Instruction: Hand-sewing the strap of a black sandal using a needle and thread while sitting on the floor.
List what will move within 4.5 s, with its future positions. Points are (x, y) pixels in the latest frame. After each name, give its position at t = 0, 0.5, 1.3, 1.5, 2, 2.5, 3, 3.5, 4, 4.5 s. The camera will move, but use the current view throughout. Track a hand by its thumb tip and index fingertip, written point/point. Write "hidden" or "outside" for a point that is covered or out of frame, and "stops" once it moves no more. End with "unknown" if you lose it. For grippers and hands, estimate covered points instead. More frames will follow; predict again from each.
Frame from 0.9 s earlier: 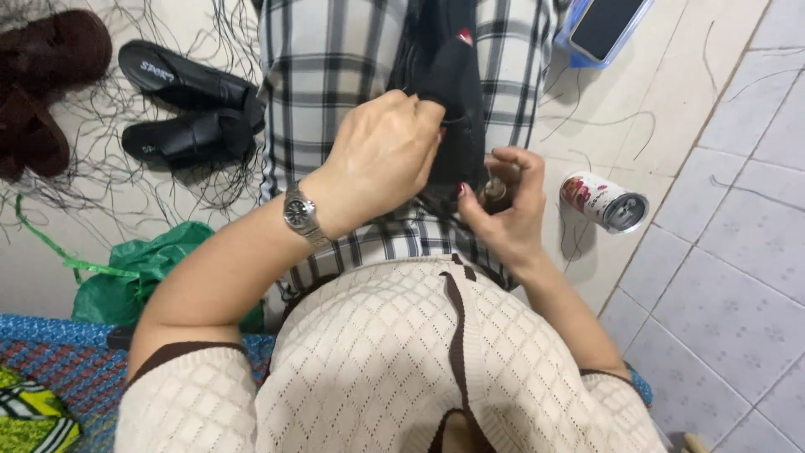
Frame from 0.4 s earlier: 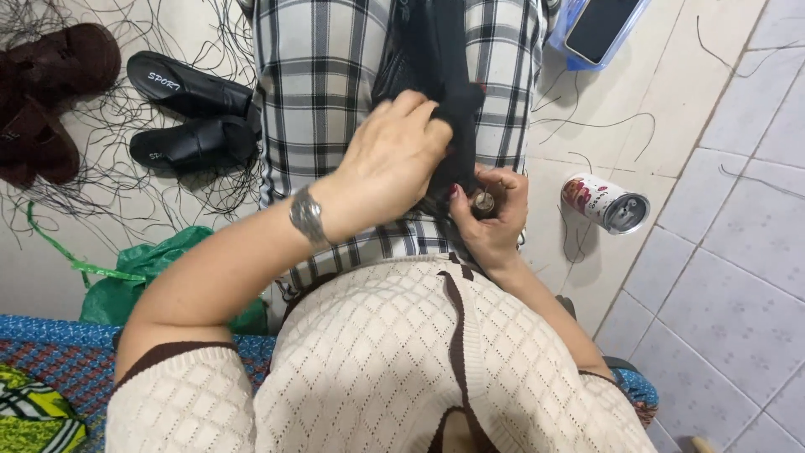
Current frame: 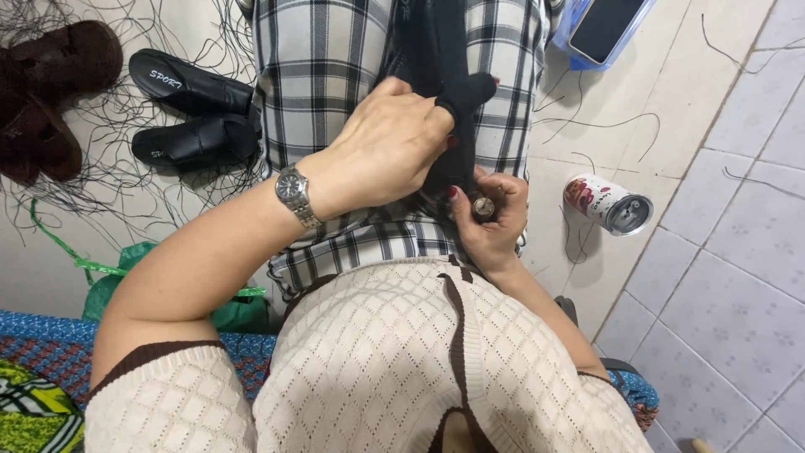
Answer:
black slide sandal: (436, 76) (441, 74) (442, 79) (446, 75) (441, 75) (446, 76) (437, 112) (432, 118) (439, 115) (439, 112)
sewing awl with wooden handle: (483, 206) (481, 192) (501, 185) (486, 192) (471, 191) (488, 190) (485, 186) (470, 179) (472, 183) (461, 185)
left hand: (438, 139)/(437, 144) (453, 132)/(440, 131) (461, 131)/(455, 123) (467, 131)/(470, 110) (453, 132)/(464, 106) (452, 137)/(453, 126) (395, 221)/(386, 228) (432, 212)/(431, 209) (429, 203)/(418, 207) (424, 194)/(420, 200)
right hand: (457, 190)/(484, 183) (457, 205)/(478, 166) (516, 196)/(469, 174) (516, 205)/(477, 167) (484, 198)/(455, 170) (469, 207)/(458, 180) (506, 204)/(492, 192) (482, 167)/(501, 175) (496, 174)/(501, 195) (479, 185)/(474, 187)

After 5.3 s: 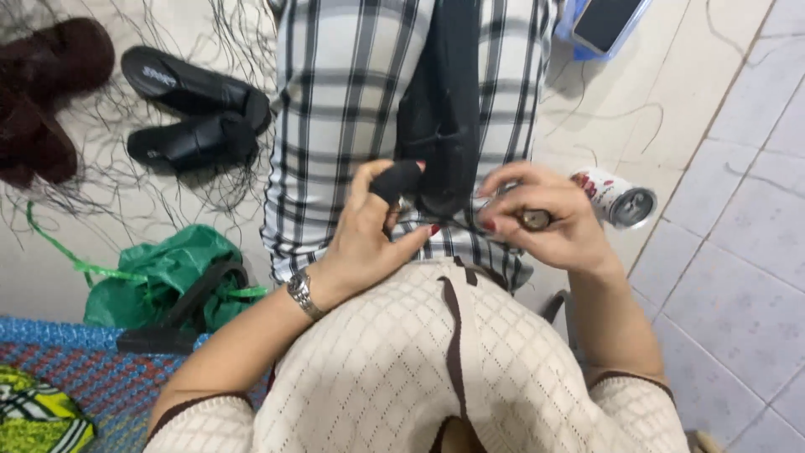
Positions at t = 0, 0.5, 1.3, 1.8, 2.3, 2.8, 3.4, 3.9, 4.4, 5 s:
black slide sandal: (443, 107) (439, 113) (439, 111) (439, 111) (439, 111) (435, 118) (454, 106) (430, 109) (430, 99) (442, 83)
sewing awl with wooden handle: (531, 219) (558, 255) (510, 218) (513, 211) (516, 204) (495, 214) (495, 197) (515, 201) (469, 211) (473, 205)
left hand: (420, 226)/(413, 165) (425, 217)/(409, 165) (396, 206)/(395, 189) (347, 196)/(327, 174) (416, 217)/(379, 226) (360, 248)/(341, 261) (435, 83)/(411, 98) (468, 112)/(443, 106) (424, 150)/(423, 141) (446, 149)/(431, 154)
right hand: (483, 225)/(483, 221) (532, 246)/(526, 260) (501, 217)/(492, 196) (600, 201)/(608, 178) (479, 194)/(480, 199) (458, 191)/(460, 202) (471, 184)/(499, 153) (495, 175)/(508, 151) (444, 193)/(479, 157) (435, 210)/(482, 151)

